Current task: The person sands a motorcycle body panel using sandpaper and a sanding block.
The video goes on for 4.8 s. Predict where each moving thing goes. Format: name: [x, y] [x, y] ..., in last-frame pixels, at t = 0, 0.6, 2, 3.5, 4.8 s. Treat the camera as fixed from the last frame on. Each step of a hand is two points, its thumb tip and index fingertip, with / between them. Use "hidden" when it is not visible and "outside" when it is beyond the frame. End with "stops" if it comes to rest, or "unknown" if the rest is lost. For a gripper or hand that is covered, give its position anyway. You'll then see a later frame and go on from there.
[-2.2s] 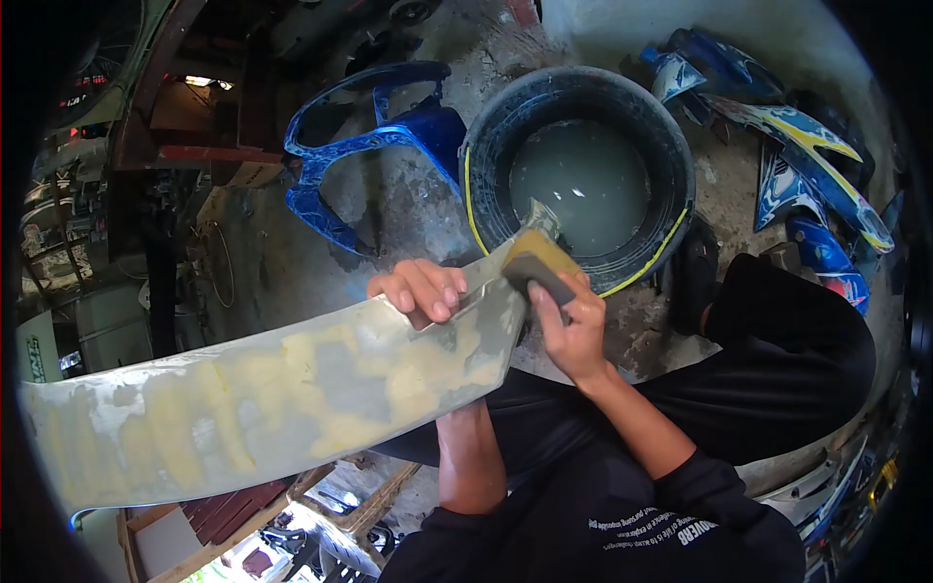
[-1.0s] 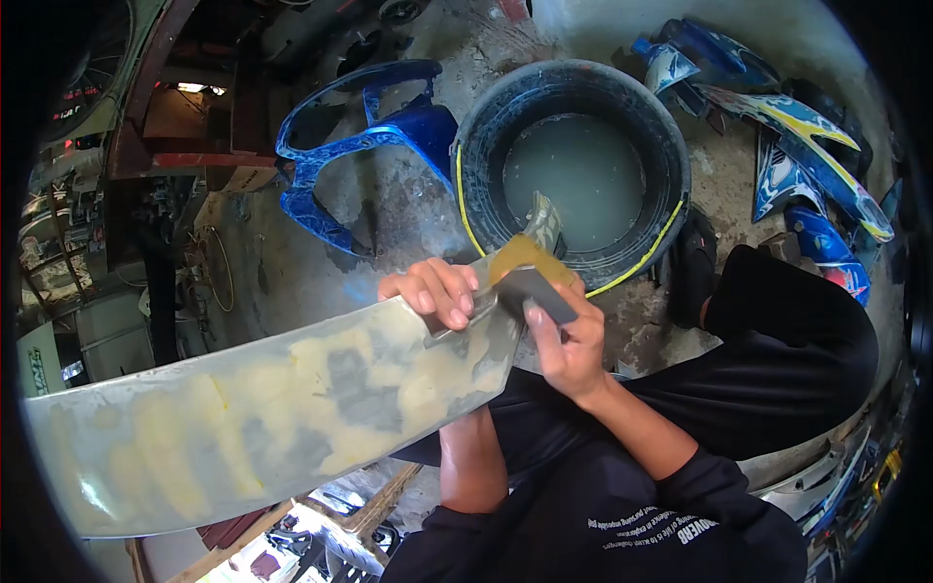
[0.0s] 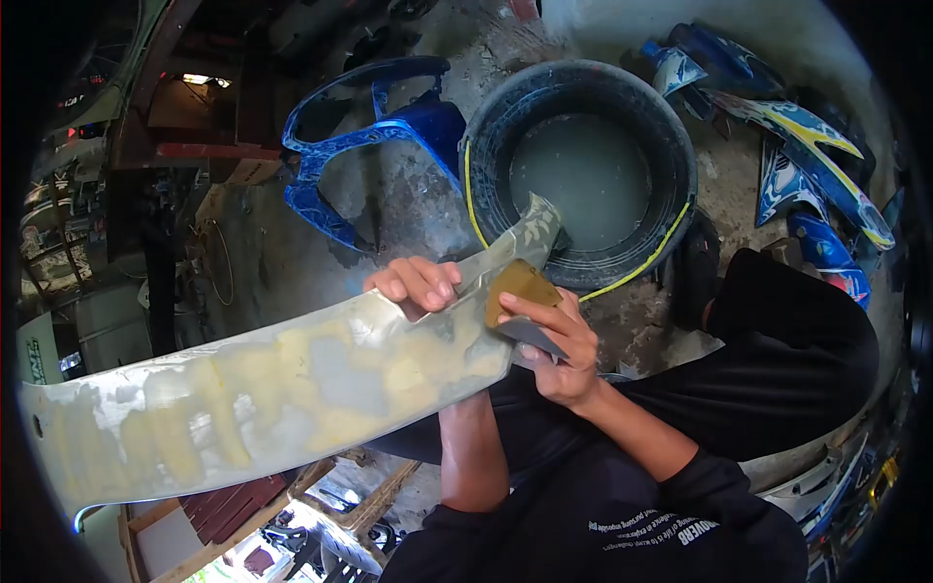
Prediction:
left hand: [395, 333]/[397, 291] [383, 331]/[389, 292] [382, 331]/[386, 295] [378, 336]/[389, 295] [353, 331]/[390, 300]
right hand: [516, 346]/[506, 316] [530, 318]/[520, 299] [534, 327]/[527, 309] [528, 340]/[519, 326] [526, 331]/[519, 321]

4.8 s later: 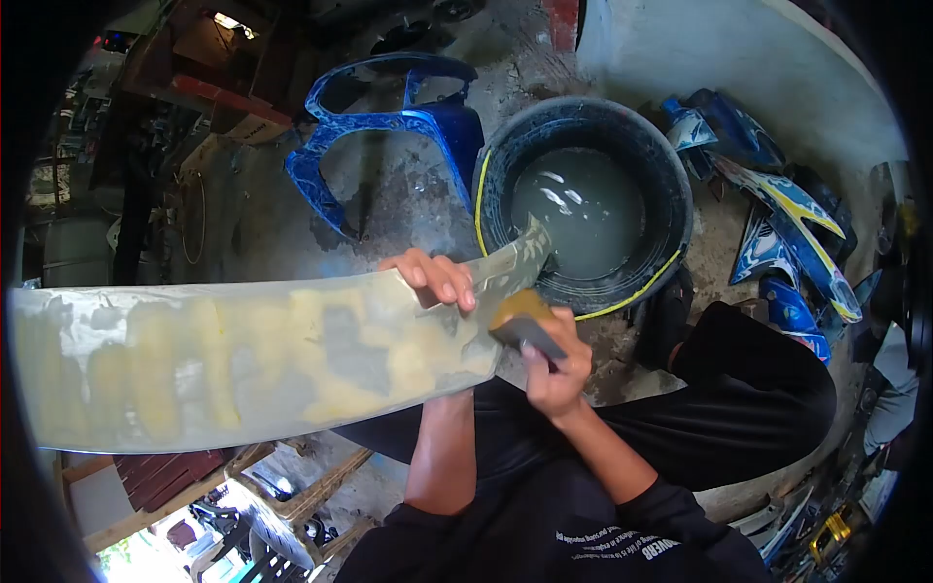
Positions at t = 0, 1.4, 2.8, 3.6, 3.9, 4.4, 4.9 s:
yellow sanding block wrapped in grey sandpaper: [526, 325] [549, 291] [532, 309] [529, 315] [506, 336] [517, 319] [517, 316]
left hand: [372, 304]/[418, 281] [372, 300]/[413, 280] [396, 302]/[414, 296] [423, 311]/[450, 320] [448, 315]/[466, 285] [434, 307]/[454, 262] [442, 323]/[467, 280]
right hand: [524, 339]/[520, 328] [543, 311]/[537, 297] [523, 329]/[524, 307] [523, 330]/[520, 311] [502, 361]/[494, 340] [502, 346]/[502, 319] [511, 343]/[507, 329]

